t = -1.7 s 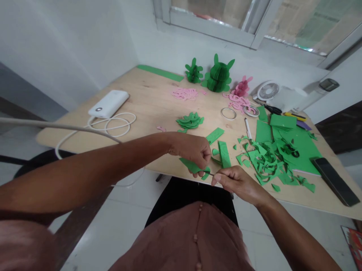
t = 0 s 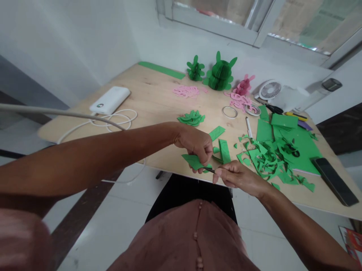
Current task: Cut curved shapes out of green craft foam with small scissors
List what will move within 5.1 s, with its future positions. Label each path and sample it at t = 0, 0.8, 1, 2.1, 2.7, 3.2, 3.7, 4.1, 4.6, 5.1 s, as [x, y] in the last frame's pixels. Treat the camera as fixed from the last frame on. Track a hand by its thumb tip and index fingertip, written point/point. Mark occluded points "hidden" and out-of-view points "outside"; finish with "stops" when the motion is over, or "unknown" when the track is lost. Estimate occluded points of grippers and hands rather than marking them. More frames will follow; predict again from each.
small blue-handled snip scissors: [213, 171] [214, 170] [215, 170] [213, 172] [213, 173] [214, 177] [239, 158] [229, 157] [225, 155] [238, 154]
green foam piece with S-curve: [193, 161] [194, 161] [194, 161] [193, 162] [193, 163] [194, 161] [206, 153] [217, 151] [216, 147] [211, 152]
left hand: [209, 170]/[204, 167] [211, 169]/[206, 166] [211, 167]/[206, 165] [208, 173]/[203, 167] [208, 174]/[203, 169] [208, 169]/[204, 165] [215, 146]/[211, 150] [218, 151]/[218, 153] [214, 151]/[215, 152] [213, 144]/[210, 145]
right hand: [216, 170]/[214, 186] [217, 169]/[215, 185] [217, 168]/[216, 184] [216, 172]/[215, 186] [214, 173]/[215, 187] [215, 177]/[215, 191] [225, 158]/[224, 162] [220, 152]/[216, 153] [216, 151]/[215, 156] [228, 151]/[225, 153]

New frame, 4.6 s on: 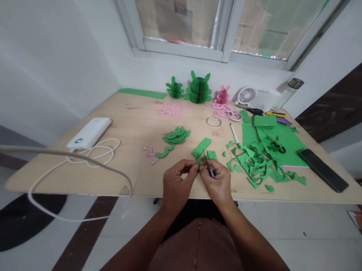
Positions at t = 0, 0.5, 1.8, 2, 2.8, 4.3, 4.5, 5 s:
small blue-handled snip scissors: [210, 169] [224, 164] [211, 169] [211, 168] [212, 177] [223, 175] [223, 168] [223, 175]
green foam piece with S-curve: [199, 163] [195, 169] [196, 163] [194, 159] [190, 168] [199, 163] [195, 158] [200, 163]
left hand: [198, 167]/[199, 168] [196, 161]/[193, 162] [199, 171]/[197, 174] [197, 167]/[195, 171] [199, 175]/[192, 178] [205, 169]/[199, 172] [200, 163]/[194, 165] [205, 170]/[199, 172]
right hand: [200, 167]/[200, 172] [213, 163]/[212, 165] [200, 168]/[204, 177] [200, 168]/[202, 176] [201, 177]/[202, 186] [212, 172]/[210, 180] [222, 172]/[211, 177] [212, 172]/[211, 179]

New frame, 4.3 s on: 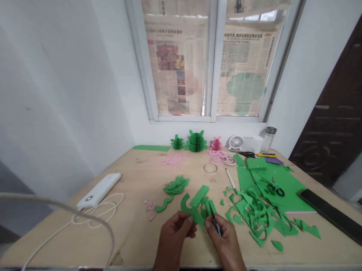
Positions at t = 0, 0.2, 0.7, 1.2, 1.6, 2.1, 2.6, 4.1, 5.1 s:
small blue-handled snip scissors: [215, 223] [215, 215] [217, 223] [212, 212] [207, 219] [203, 221] [201, 224] stops
green foam piece with S-curve: [192, 211] [188, 205] [193, 211] [189, 206] [188, 204] [189, 199] [192, 200] stops
left hand: [197, 216]/[193, 222] [192, 210]/[188, 213] [197, 218]/[193, 221] [191, 212]/[186, 212] [190, 210]/[187, 211] [189, 210]/[187, 207] [192, 210]/[190, 206] [193, 210]/[193, 205] [192, 210]/[188, 213]
right hand: [204, 220]/[205, 232] [213, 219]/[206, 227] [205, 220]/[206, 230] [207, 216]/[203, 221] [208, 219]/[201, 230] [203, 223]/[198, 237] [203, 221]/[196, 239] stops

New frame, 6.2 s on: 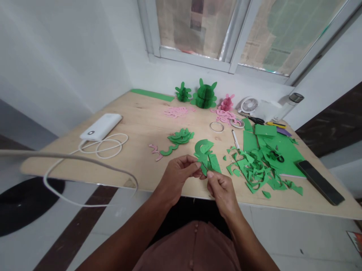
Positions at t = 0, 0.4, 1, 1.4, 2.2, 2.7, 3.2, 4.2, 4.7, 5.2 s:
small blue-handled snip scissors: [207, 173] [207, 173] [219, 168] [219, 164] [208, 170] stops
green foam piece with S-curve: [201, 156] [201, 157] [199, 162] [205, 162] [206, 157] [206, 156] [207, 155] [207, 155] [207, 156] [208, 159]
left hand: [203, 165]/[199, 167] [204, 164]/[200, 167] [200, 168]/[196, 169] [206, 171]/[204, 171] [203, 167]/[200, 169] [203, 165]/[200, 169] [202, 165]/[199, 168] [204, 162]/[201, 167] [205, 163]/[200, 168] [203, 165]/[199, 168]
right hand: [209, 172]/[200, 183] [208, 172]/[200, 183] [217, 172]/[211, 177] [207, 162]/[208, 170] [209, 170]/[204, 182] stops

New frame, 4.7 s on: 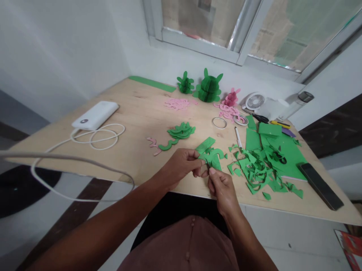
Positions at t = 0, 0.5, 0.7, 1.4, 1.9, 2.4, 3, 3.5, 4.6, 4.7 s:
small blue-handled snip scissors: [209, 168] [208, 168] [208, 169] [206, 172] [207, 171] [208, 171] [209, 170] [207, 172] [220, 168] [219, 168]
green foam piece with S-curve: [210, 156] [211, 159] [211, 160] [211, 165] [211, 165] [213, 165] [214, 165] [211, 165] [206, 162] [206, 163]
left hand: [207, 163]/[202, 169] [206, 165]/[200, 168] [205, 166]/[199, 168] [203, 169]/[199, 172] [204, 169]/[198, 170] [204, 169]/[200, 171] [206, 168]/[201, 169] [203, 169]/[197, 172] [205, 163]/[201, 164] [205, 163]/[201, 164]
right hand: [210, 168]/[202, 180] [210, 169]/[203, 181] [210, 170]/[202, 182] [209, 172]/[201, 184] [210, 171]/[201, 184] [211, 172]/[202, 184] [211, 171]/[202, 185] [209, 172]/[201, 185] [210, 168]/[213, 178] [208, 170]/[212, 178]

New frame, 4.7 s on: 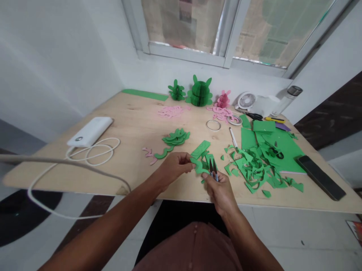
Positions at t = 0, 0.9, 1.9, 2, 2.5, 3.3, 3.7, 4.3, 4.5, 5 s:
small blue-handled snip scissors: [214, 170] [219, 169] [221, 170] [220, 171] [216, 170] [212, 181] stops
green foam piece with S-curve: [200, 166] [204, 180] [210, 177] [211, 181] [208, 175] [201, 180] stops
left hand: [198, 167]/[195, 168] [200, 170]/[197, 170] [212, 174]/[210, 178] [212, 175]/[210, 178] [209, 173]/[205, 177] [206, 180]/[200, 180] [206, 182]/[200, 181] [205, 181]/[199, 180] [206, 181]/[199, 181] [207, 183]/[200, 183]
right hand: [203, 173]/[208, 181] [207, 170]/[209, 174] [211, 170]/[213, 174] [211, 170]/[212, 173] [209, 169]/[208, 170] [214, 183]/[214, 196] [213, 184]/[211, 195] [214, 184]/[208, 192] [214, 185]/[209, 195] [214, 187]/[210, 198]

